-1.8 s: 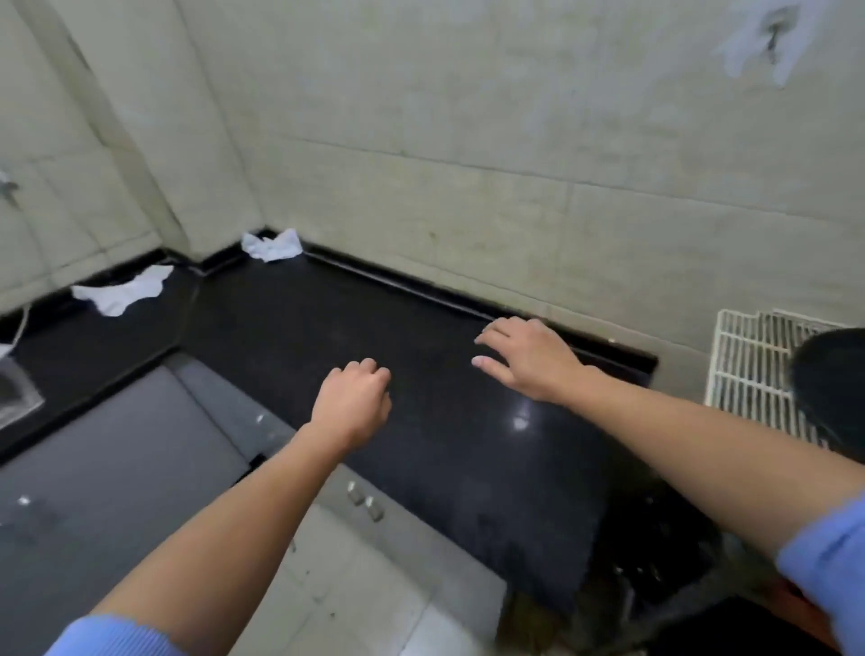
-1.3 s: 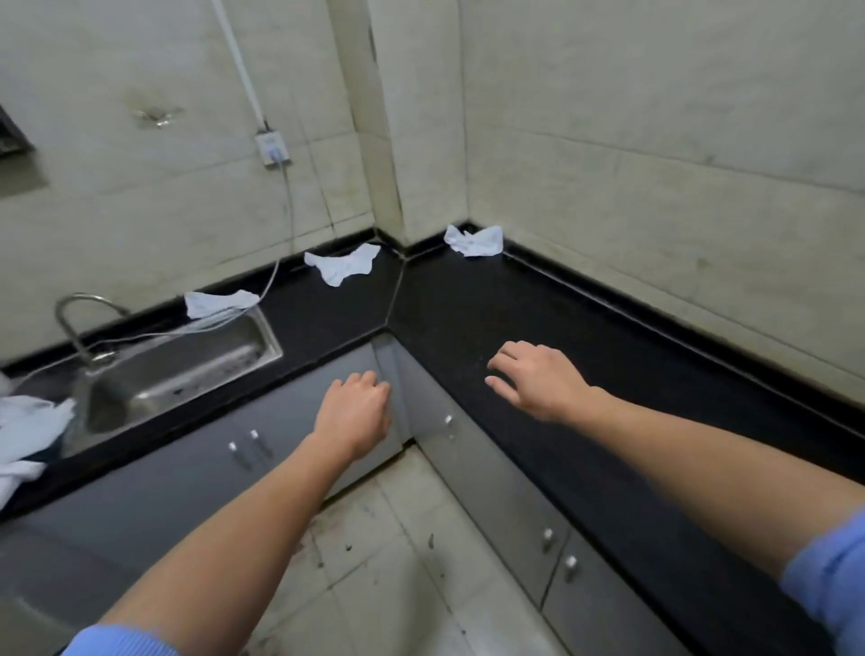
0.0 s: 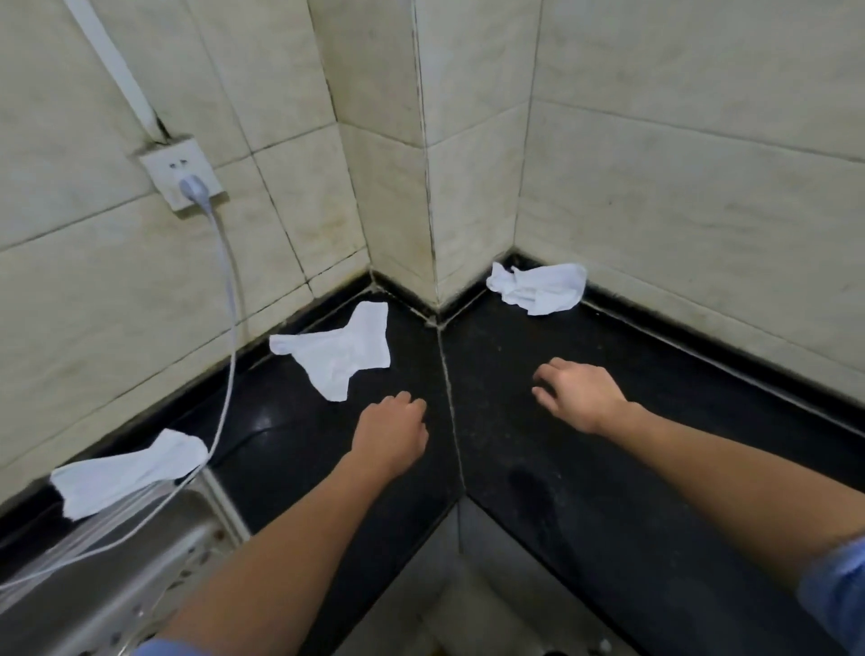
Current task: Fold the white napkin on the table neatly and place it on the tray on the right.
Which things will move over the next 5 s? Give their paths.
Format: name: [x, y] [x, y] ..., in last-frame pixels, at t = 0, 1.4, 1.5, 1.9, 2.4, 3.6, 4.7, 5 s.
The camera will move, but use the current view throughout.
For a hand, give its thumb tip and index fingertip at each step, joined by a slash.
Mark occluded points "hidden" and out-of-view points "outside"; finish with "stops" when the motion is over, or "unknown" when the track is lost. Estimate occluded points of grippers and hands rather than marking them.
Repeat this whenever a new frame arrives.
white cloth napkin: [554, 288] [523, 284] [507, 309] [508, 404] [516, 412] [534, 402] [498, 425] [496, 430]
left hand: [424, 416]/[419, 412] [438, 360]/[436, 361] [441, 365]/[439, 367] [462, 411]/[463, 404] [459, 399]/[466, 391] [491, 402]/[498, 398] [450, 458]/[450, 457] [454, 391]/[448, 383]
right hand: [533, 386]/[535, 377] [536, 314]/[536, 306] [532, 345]/[528, 332] [551, 468]/[534, 458] [532, 383]/[540, 369] [563, 433]/[567, 440] [552, 404]/[553, 399] [537, 398]/[544, 400]

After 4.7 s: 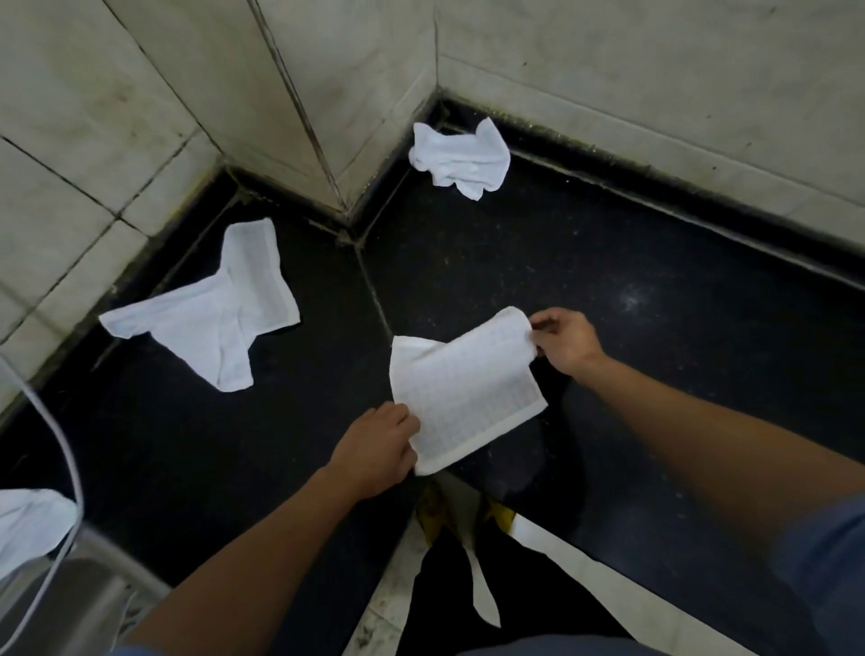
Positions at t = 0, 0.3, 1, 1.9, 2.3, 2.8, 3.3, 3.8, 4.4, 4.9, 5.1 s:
white cloth napkin: [466, 388] [463, 389] [465, 339] [487, 394] [491, 373] [488, 366] [478, 366] [489, 366] [482, 366] [485, 366] [474, 365]
left hand: [411, 446]/[411, 437] [398, 344]/[388, 333] [442, 373]/[439, 375] [436, 480]/[433, 476] [420, 359]/[422, 356] [423, 341]/[414, 337] [419, 403]/[413, 412] [451, 397]/[448, 349] [447, 399]/[441, 349] [446, 398]/[442, 348] [432, 387]/[427, 340]
right hand: [528, 336]/[529, 328] [509, 332]/[516, 328] [530, 360]/[526, 352] [570, 459]/[570, 453] [558, 357]/[572, 366] [546, 332]/[560, 337] [531, 380]/[531, 380] [554, 394]/[563, 400] [529, 363]/[528, 331] [535, 355]/[548, 357] [515, 341]/[520, 340]

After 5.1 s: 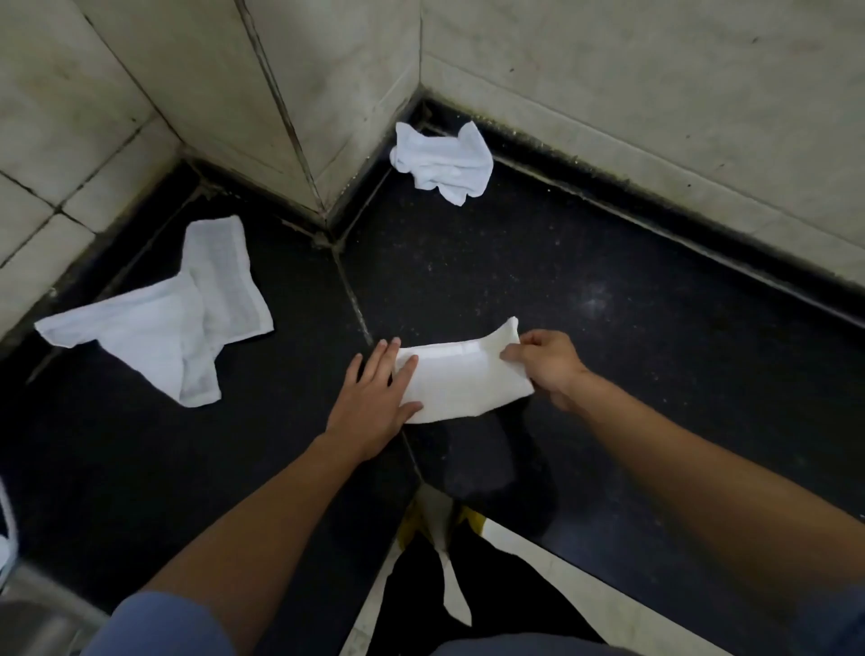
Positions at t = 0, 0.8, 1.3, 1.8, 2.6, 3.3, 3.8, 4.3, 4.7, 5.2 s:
white cloth napkin: [462, 377] [428, 384] [433, 381] [425, 381] [433, 389] [640, 424] outside outside outside hidden
left hand: [419, 400]/[413, 350] [389, 407]/[389, 374] [410, 409]/[412, 361] [410, 408]/[405, 357] [328, 434]/[325, 399] [509, 393]/[512, 372] outside outside outside outside
right hand: [504, 353]/[508, 352] [439, 358]/[437, 356] [454, 423]/[470, 402] [448, 387]/[445, 349] [422, 374]/[421, 355] [657, 411]/[661, 400] outside outside unknown

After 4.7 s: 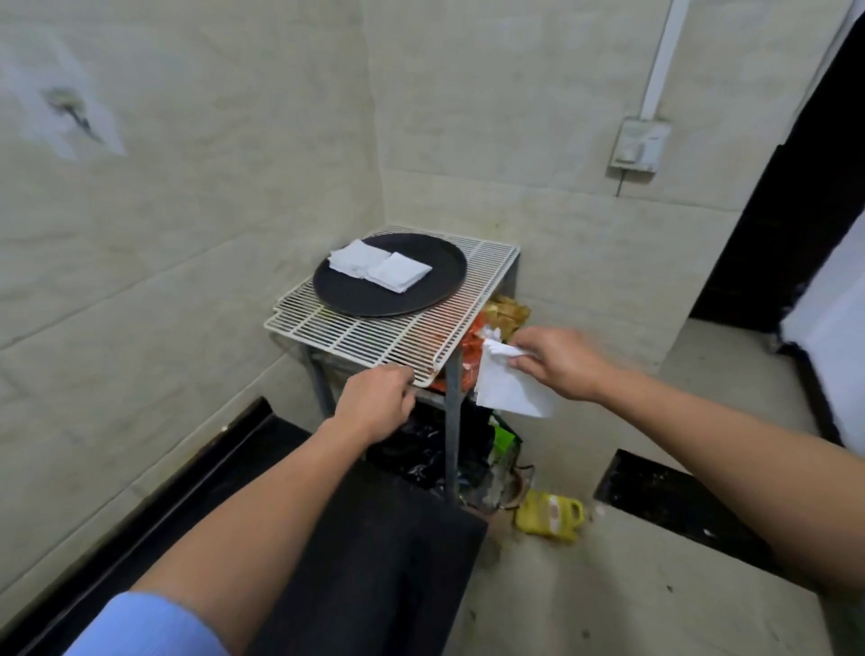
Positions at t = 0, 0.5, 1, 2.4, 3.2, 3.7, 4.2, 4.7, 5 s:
white cloth napkin: [511, 381] [487, 271] [427, 260] [415, 247] hidden hidden hidden hidden hidden
left hand: [414, 387]/[408, 384] [429, 301]/[420, 301] [382, 290]/[373, 290] [358, 322]/[349, 324] outside unknown
right hand: [509, 360]/[520, 358] [481, 252]/[478, 251] [416, 243]/[414, 244] [370, 269]/[358, 266] outside unknown

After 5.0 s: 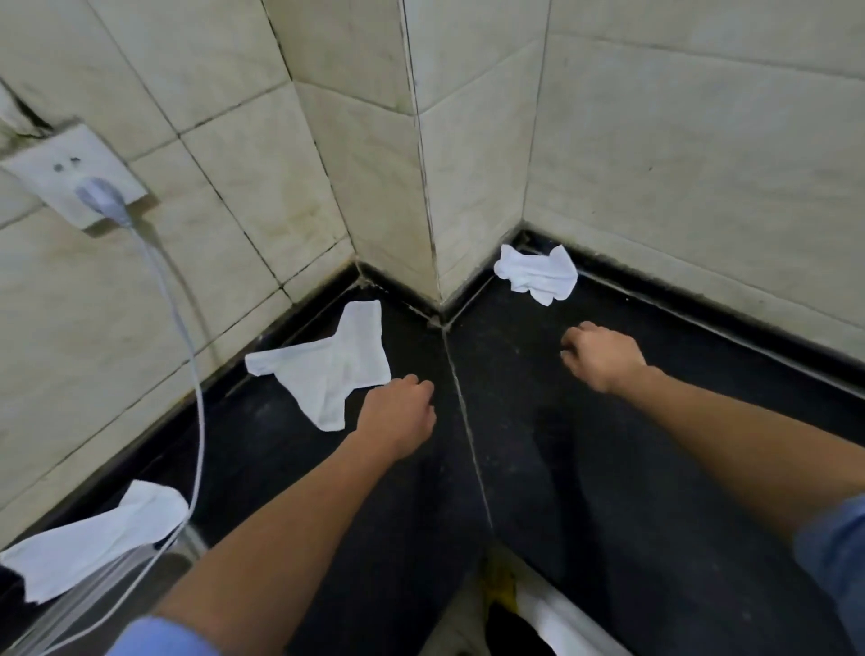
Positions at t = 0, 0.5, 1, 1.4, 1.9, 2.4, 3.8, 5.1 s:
white cloth napkin: [538, 273] [533, 263] [526, 280] [529, 391] [538, 437] [544, 426] [548, 451] [543, 475]
left hand: [434, 399]/[425, 394] [429, 356]/[423, 358] [404, 378]/[398, 381] [430, 422]/[426, 422] [484, 441]/[488, 422] [474, 441]/[483, 440] [495, 494]/[487, 502] [482, 560]/[490, 550]
right hand: [561, 348]/[564, 342] [530, 290]/[535, 276] [530, 302]/[533, 306] [551, 424]/[549, 421] [605, 444]/[600, 430] [605, 418]/[607, 411] [564, 548]/[570, 531] [631, 590]/[626, 565]

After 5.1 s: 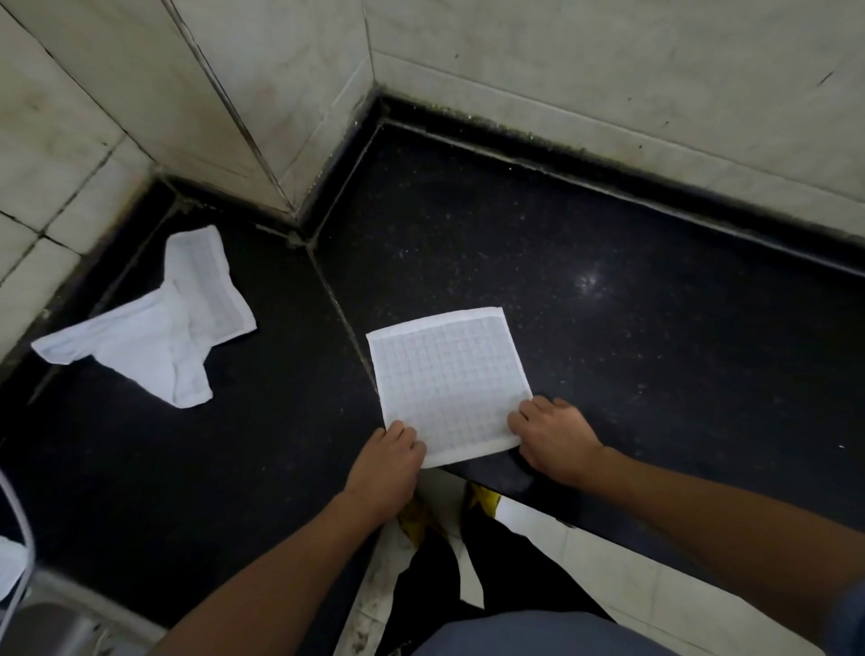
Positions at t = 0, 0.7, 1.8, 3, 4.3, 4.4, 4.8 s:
white cloth napkin: [449, 385] [448, 351] [441, 348] [439, 347] [401, 355] stops
left hand: [403, 486]/[408, 476] [368, 332]/[378, 334] [387, 381]/[387, 386] [380, 375]/[385, 348] [364, 367]/[368, 344] [381, 365]/[384, 333] [381, 376]/[379, 334]
right hand: [545, 466]/[538, 446] [505, 325]/[514, 331] [507, 358]/[510, 360] [487, 320]/[494, 326] [420, 316]/[412, 319] [424, 317]/[417, 317] [433, 381]/[434, 379]

